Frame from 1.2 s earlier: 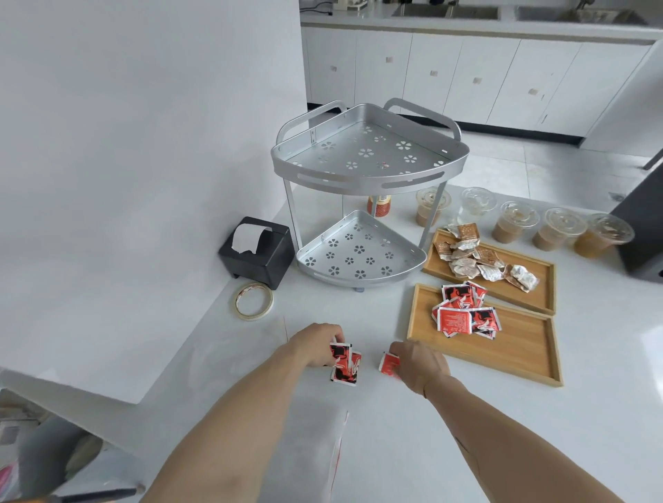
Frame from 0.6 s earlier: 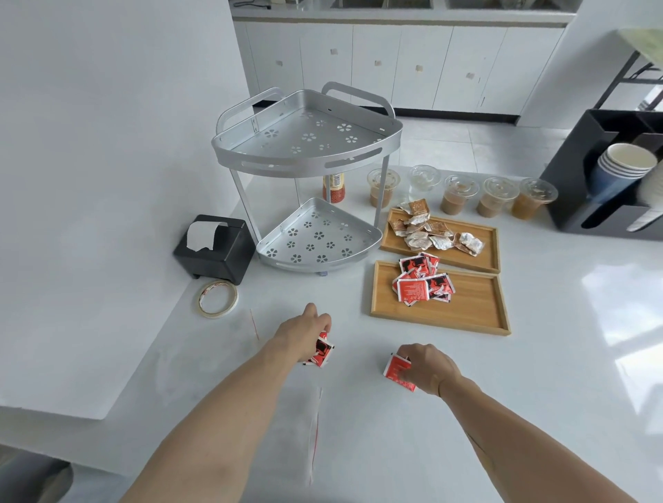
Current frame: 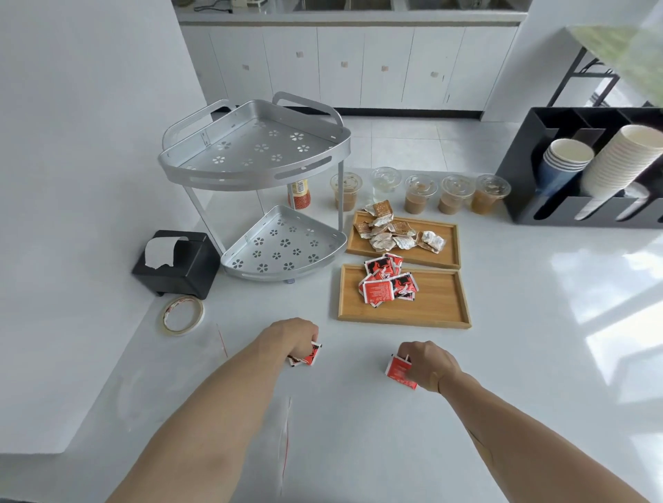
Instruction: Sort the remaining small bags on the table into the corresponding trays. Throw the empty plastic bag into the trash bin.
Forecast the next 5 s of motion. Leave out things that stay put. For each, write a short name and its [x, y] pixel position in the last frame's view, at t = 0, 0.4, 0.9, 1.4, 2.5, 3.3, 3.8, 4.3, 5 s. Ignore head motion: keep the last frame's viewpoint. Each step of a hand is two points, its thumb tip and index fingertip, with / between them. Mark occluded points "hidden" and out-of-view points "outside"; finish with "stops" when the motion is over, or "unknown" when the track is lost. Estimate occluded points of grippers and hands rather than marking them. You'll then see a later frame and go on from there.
bunch of red and black sachets: [306, 355] [358, 320] [383, 300] stops
red sachet: [402, 372] [454, 335] [441, 301] [435, 304] stops
clear plastic zip bag: [171, 373] [171, 373] [171, 373] [171, 373] [171, 373] [171, 373] [171, 373] [190, 381] [172, 417]
clear plastic zip bag: [263, 444] [263, 444] [263, 444] [263, 444] [263, 444] [263, 444] [263, 444] [261, 449] [283, 408]
left hand: [300, 345]/[311, 345] [357, 314]/[365, 308] [382, 301]/[382, 284] [384, 300]/[384, 285] [265, 390]/[257, 379] [139, 427]/[135, 417] [152, 376]/[144, 354] [154, 383]/[152, 360] [117, 420]/[142, 406]
right hand: [413, 367]/[403, 359] [457, 328]/[449, 324] [447, 295]/[437, 295] [434, 301]/[433, 288] [348, 357]/[353, 351] [260, 413]/[256, 382] [251, 423]/[251, 402] [259, 409]/[253, 404] [269, 373]/[270, 378]

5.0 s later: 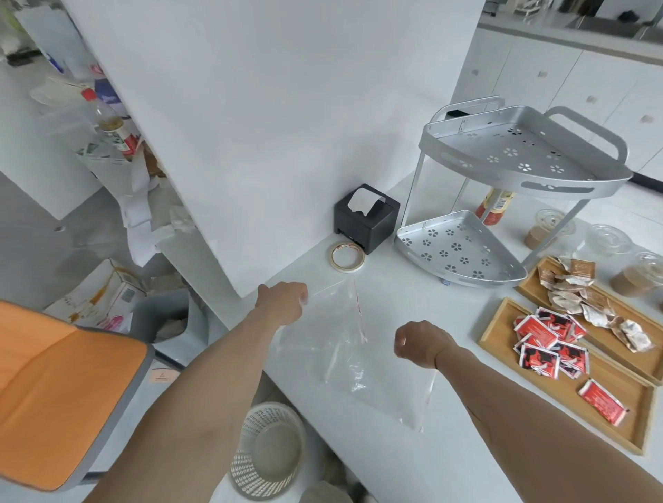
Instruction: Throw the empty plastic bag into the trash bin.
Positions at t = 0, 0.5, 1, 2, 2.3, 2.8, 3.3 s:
clear plastic zip bag: [321, 324] [297, 351] [177, 403] [211, 483] [235, 474] [257, 454] [262, 451]
clear plastic zip bag: [382, 379] [395, 360] [307, 357] [273, 454] [274, 443] [282, 438] [282, 440]
left hand: [287, 300]/[303, 302] [259, 339]/[273, 327] [157, 394]/[158, 390] [192, 492]/[196, 479] [226, 474]/[224, 470] [253, 461]/[252, 458] [258, 458]/[249, 453]
right hand: [403, 343]/[398, 348] [412, 340]/[405, 340] [307, 347]/[297, 347] [266, 438]/[263, 440] [271, 435]/[268, 437] [280, 437]/[279, 439] [282, 446]/[283, 446]

